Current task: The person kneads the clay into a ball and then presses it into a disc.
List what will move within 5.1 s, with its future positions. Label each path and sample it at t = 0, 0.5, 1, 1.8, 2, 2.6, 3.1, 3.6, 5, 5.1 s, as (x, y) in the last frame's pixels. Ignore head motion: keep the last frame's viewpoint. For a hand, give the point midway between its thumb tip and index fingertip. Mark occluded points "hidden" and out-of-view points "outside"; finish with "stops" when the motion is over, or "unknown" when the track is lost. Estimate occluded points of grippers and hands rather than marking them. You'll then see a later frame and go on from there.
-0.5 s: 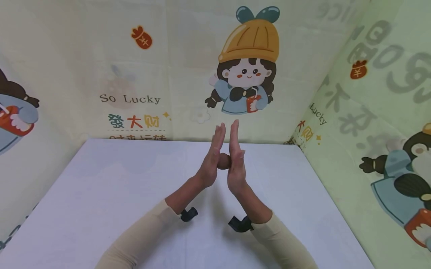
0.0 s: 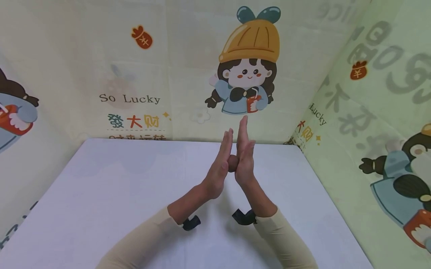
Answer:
brown clay ball: (232, 163) (226, 161) (218, 159) (222, 164) (226, 166) (232, 165) (230, 166) (218, 168) (226, 167) (229, 168)
left hand: (229, 146) (220, 135) (209, 122) (218, 136) (222, 140) (227, 146) unknown
right hand: (248, 127) (238, 132) (228, 141) (234, 143) (238, 141) (249, 130) (242, 137) (228, 150) (242, 140) (245, 137)

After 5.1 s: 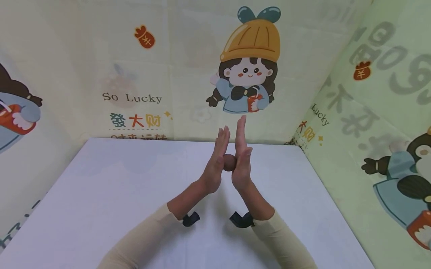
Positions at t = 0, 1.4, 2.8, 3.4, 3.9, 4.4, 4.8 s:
brown clay ball: (230, 163) (214, 159) (226, 164) (231, 164) (224, 162) (214, 159) (211, 157)
left hand: (225, 142) (200, 118) (222, 141) (225, 143) (217, 134) (203, 119) (199, 115)
right hand: (245, 132) (223, 145) (242, 135) (244, 133) (233, 137) (222, 144) (222, 145)

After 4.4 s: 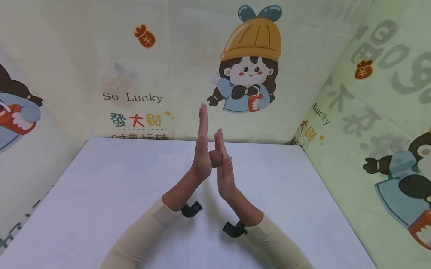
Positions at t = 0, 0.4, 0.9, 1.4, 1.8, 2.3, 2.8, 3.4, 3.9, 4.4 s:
brown clay ball: (215, 158) (212, 157) (213, 154) (220, 151) (227, 154) (223, 163) (215, 160) (213, 160) (222, 161) (226, 160)
left hand: (203, 118) (199, 115) (207, 121) (218, 130) (223, 135) (218, 138) (206, 122) (206, 127) (219, 138) (221, 140)
right hand: (223, 144) (223, 145) (224, 137) (234, 124) (241, 122) (234, 137) (223, 146) (223, 146) (232, 136) (239, 130)

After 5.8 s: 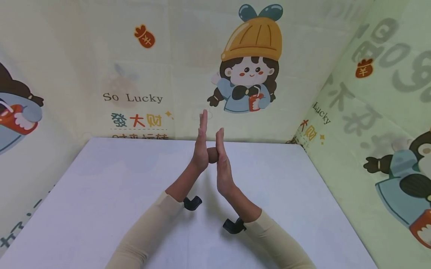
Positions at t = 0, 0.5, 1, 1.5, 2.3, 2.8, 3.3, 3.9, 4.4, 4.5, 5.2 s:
brown clay ball: (212, 155) (219, 157) (226, 159) (223, 159) (212, 160) (218, 161) (226, 160) (224, 160) (217, 159) stops
left hand: (203, 119) (215, 132) (222, 141) (218, 136) (201, 125) (215, 134) (223, 141) (219, 137) (209, 126) (207, 124) (210, 127)
right hand: (221, 143) (229, 136) (238, 128) (231, 134) (220, 148) (228, 142) (238, 131) (232, 133) (223, 141) (221, 143) (225, 144)

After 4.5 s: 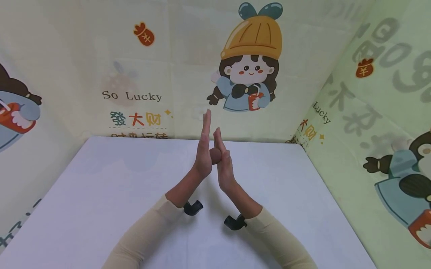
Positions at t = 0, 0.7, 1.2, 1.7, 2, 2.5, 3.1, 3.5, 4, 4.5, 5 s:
brown clay ball: (215, 155) (215, 155) (222, 157) (229, 158) (227, 157) (219, 156) (214, 157) (217, 158) (225, 161) (230, 160) (224, 159)
left hand: (206, 121) (210, 124) (219, 135) (226, 139) (223, 136) (210, 125) (203, 120) (212, 127) (222, 137) (226, 140) (217, 132)
right hand: (221, 140) (224, 141) (234, 133) (242, 126) (237, 129) (226, 136) (222, 144) (228, 143) (237, 134) (244, 128) (231, 135)

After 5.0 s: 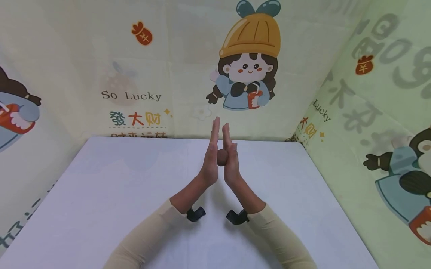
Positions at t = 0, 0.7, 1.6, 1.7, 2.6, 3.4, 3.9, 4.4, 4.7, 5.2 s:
brown clay ball: (222, 158) (213, 155) (225, 159) (226, 159) (220, 157) (216, 156) (223, 159) (227, 155) (222, 154) (215, 153)
left hand: (215, 131) (202, 119) (222, 136) (223, 138) (212, 127) (208, 122) (220, 134) (222, 134) (215, 127) (205, 118)
right hand: (229, 133) (220, 141) (234, 130) (237, 129) (228, 135) (225, 141) (232, 132) (238, 125) (230, 129) (222, 137)

